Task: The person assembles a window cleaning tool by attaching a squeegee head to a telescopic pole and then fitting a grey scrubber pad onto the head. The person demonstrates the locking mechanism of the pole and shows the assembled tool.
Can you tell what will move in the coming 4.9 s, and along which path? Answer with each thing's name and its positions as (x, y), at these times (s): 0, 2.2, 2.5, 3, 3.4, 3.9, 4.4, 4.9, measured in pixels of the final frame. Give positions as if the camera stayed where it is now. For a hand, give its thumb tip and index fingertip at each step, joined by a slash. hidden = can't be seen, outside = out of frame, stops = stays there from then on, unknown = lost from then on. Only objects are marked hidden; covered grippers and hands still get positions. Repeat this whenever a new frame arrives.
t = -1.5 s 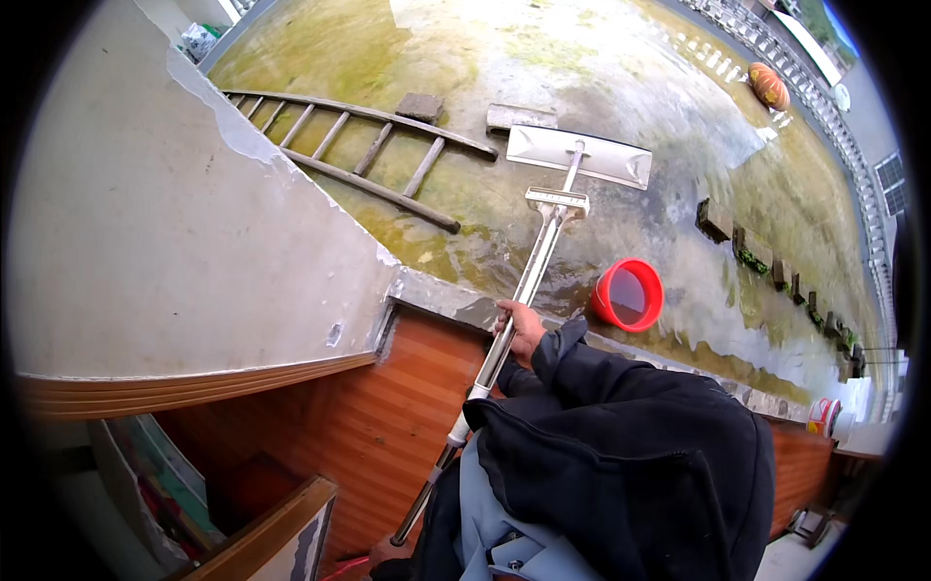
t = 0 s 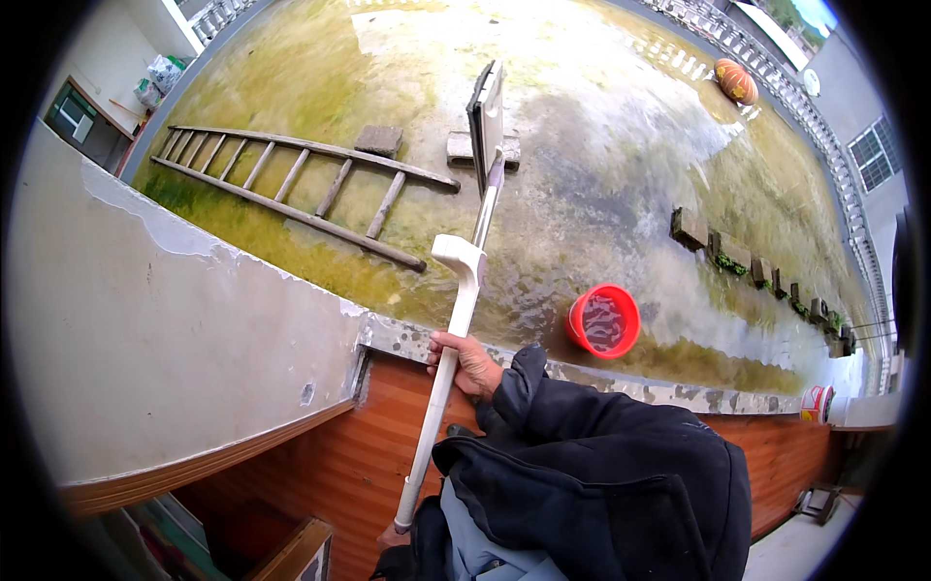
white flat mop with metal pole and grey pad: (460, 320) (414, 398) (410, 380) (409, 408) (385, 397) (429, 354) (491, 388) (568, 402)
left hand: (407, 521)/(389, 516) (431, 479)/(422, 476) (423, 464)/(417, 471) (396, 475)/(381, 477) (378, 451)/(364, 456) (407, 418)/(393, 415) (445, 450)/(428, 428) (374, 563)/(358, 552)
right hand: (435, 335)/(436, 339) (498, 233)/(492, 235) (502, 238)/(506, 223) (531, 333)/(522, 324) (537, 365)/(527, 359) (463, 359)/(475, 351) (490, 369)/(492, 370) (601, 356)/(597, 351)

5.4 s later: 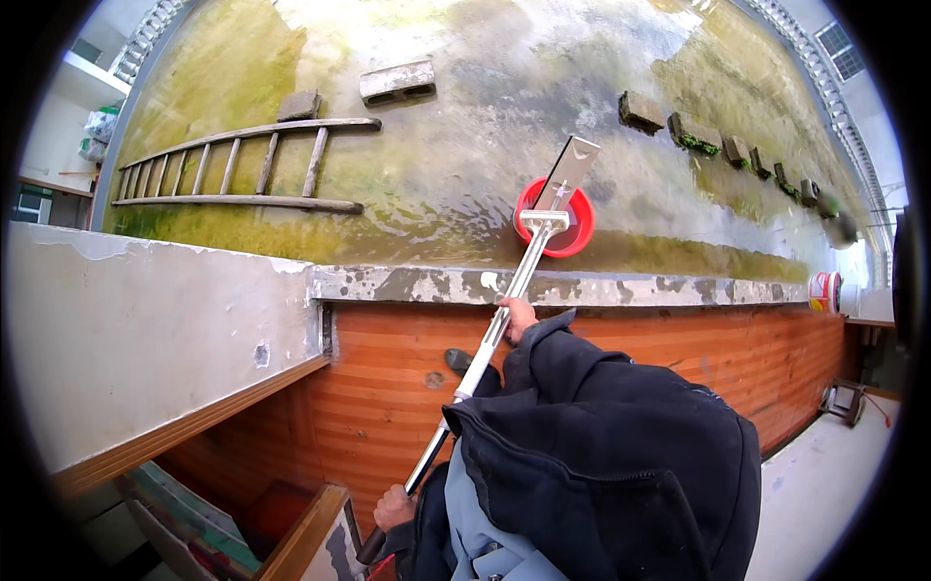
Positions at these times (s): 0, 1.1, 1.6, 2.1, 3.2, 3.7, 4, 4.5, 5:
white flat mop with metal pole and grey pad: (506, 308) (541, 310) (544, 336) (553, 368) (549, 330) (556, 336) (550, 337) (565, 334) (571, 338)
left hand: (405, 493)/(398, 499) (466, 545)/(452, 557) (494, 563)/(488, 568) (503, 556)/(499, 559) (503, 558)/(492, 560) (482, 566)/(477, 573) (499, 559)/(491, 565) (495, 565)/(488, 570) (509, 563)/(496, 565)
right hand: (501, 301)/(501, 305) (516, 353)/(517, 354) (528, 353)/(530, 354) (542, 328)/(545, 334) (530, 363)/(532, 363) (532, 382)/(535, 382) (530, 371)/(533, 369) (541, 379)/(542, 380) (550, 369)/(552, 372)

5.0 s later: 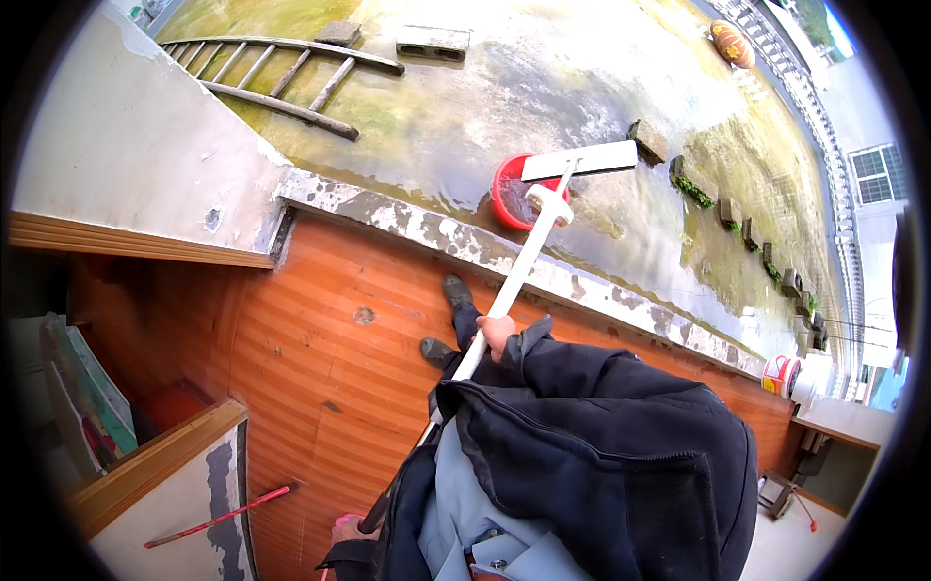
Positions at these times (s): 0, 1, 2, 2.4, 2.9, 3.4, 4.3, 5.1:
white flat mop with metal pole and grey pad: (509, 290) (487, 282) (483, 249) (521, 202) (516, 214) (528, 214) (529, 225) (496, 255)
left hand: (375, 522)/(361, 520) (347, 497)/(332, 501) (354, 498)/(346, 500) (392, 453)/(386, 447) (378, 442)/(368, 437) (377, 414)/(356, 405) (468, 324)/(453, 330) (401, 397)/(381, 394)
right hand: (478, 317)/(480, 324) (458, 305)/(467, 312) (454, 276)/(457, 279) (490, 222)/(492, 231) (482, 236)/(486, 243) (494, 232)/(497, 239) (485, 253)/(490, 257) (521, 211)/(511, 223)

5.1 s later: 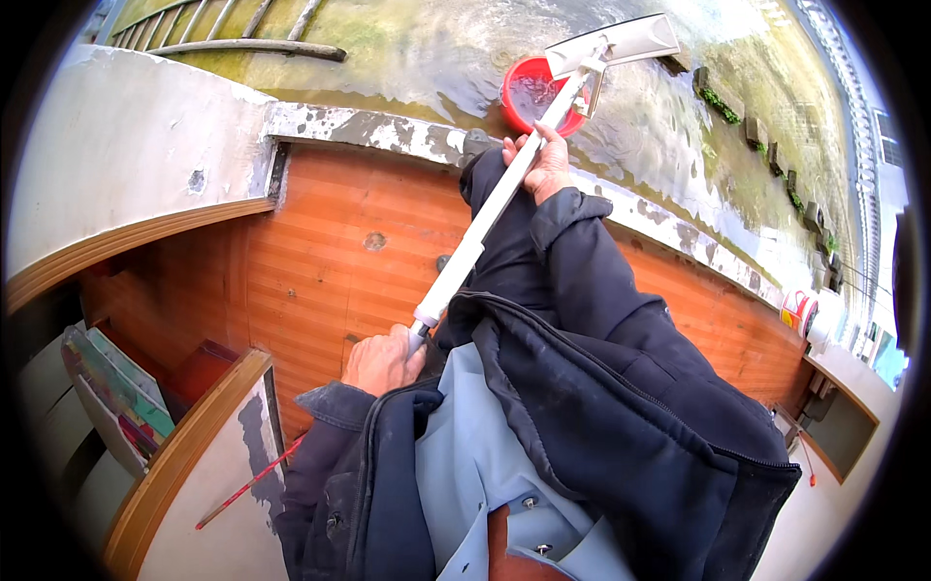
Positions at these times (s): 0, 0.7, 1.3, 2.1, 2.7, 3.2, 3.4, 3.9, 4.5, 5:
white flat mop with metal pole and grey pad: (515, 174) (508, 191) (494, 204) (503, 205) (534, 196) (543, 189) (542, 186) (557, 189) stops
left hand: (421, 349)/(399, 347) (348, 386)/(332, 385) (338, 349)/(331, 352) (352, 361)/(340, 362) (378, 359)/(362, 370) (365, 350)/(353, 360) (355, 349)/(346, 360) (383, 376)/(375, 372) (375, 359)/(363, 358) (381, 363)/(366, 362)
right hand: (539, 121)/(528, 134) (559, 129)/(541, 137) (547, 132)/(550, 142) (565, 125)/(562, 136) (622, 112)/(596, 112) (585, 126)/(583, 139) (584, 125)/(581, 136) (601, 130)/(598, 142) (620, 128)/(615, 139) (625, 130)/(615, 138)

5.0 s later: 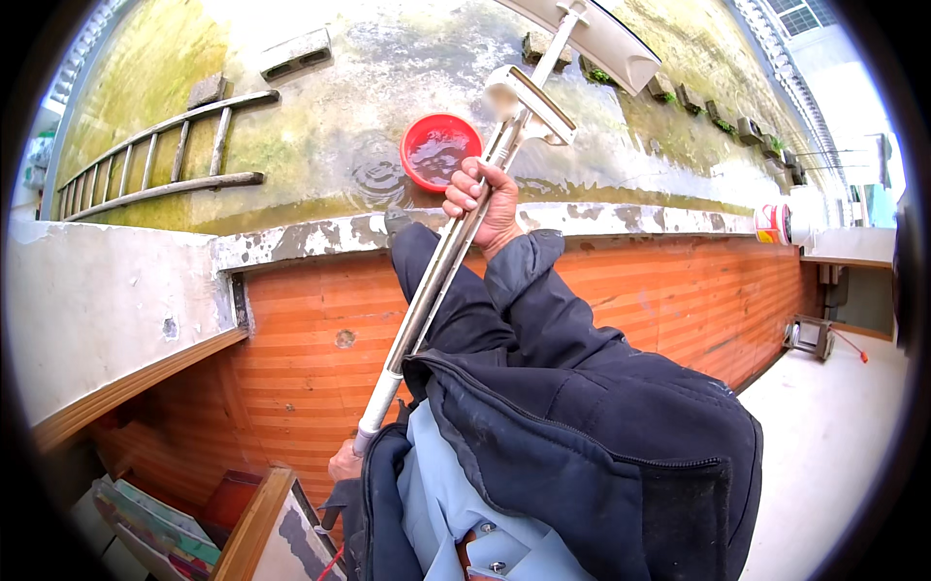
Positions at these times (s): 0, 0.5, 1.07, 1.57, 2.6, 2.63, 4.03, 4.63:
white flat mop with metal pole and grey pad: (460, 235) (458, 241) (444, 229) (439, 220) (395, 268) (396, 270) (403, 285) (408, 265)
left hand: (372, 445)/(360, 448) (376, 462)/(371, 461) (357, 437)/(349, 447) (380, 449)/(371, 447) (354, 413)/(344, 422) (354, 414)/(344, 422) (367, 427)/(358, 428) (363, 421)/(351, 426)
right hand: (484, 162)/(477, 174) (473, 165)/(469, 176) (449, 168)/(452, 180) (429, 194)/(436, 208) (349, 295)/(364, 288) (349, 294)/(364, 287) (371, 314)/(378, 304) (378, 292)/(383, 284)

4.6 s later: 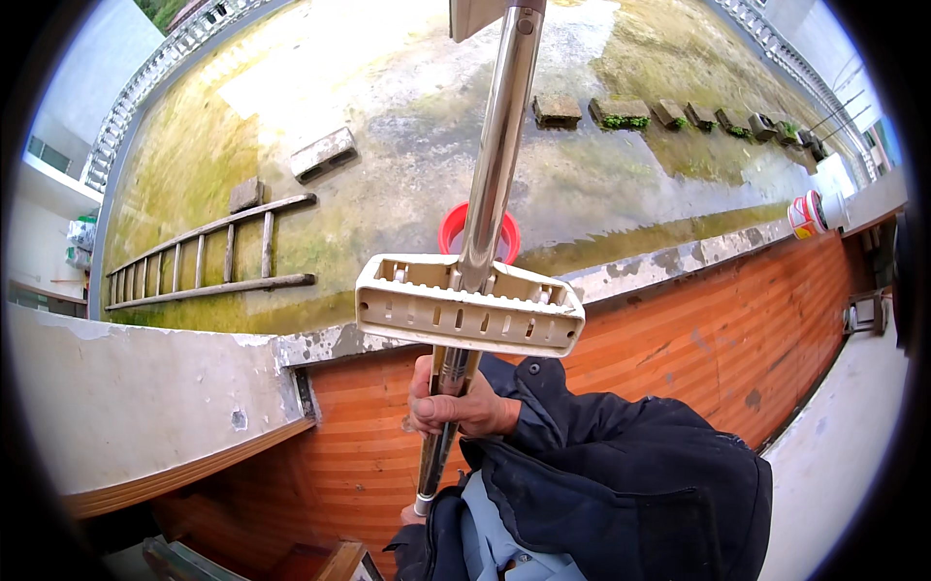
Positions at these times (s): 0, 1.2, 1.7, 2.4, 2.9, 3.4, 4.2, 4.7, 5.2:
white flat mop with metal pole and grey pad: (457, 360) (421, 370) (427, 385) (425, 417) (429, 421) (439, 426) (448, 361) (435, 384) (435, 413)
right hand: (420, 408)/(425, 398) (418, 397)/(421, 398) (465, 415)/(439, 412) (438, 462)/(429, 453) (433, 455)/(432, 448) (441, 469)/(426, 454) (437, 416)/(436, 411) (420, 443)/(422, 429) (411, 468)/(418, 461)

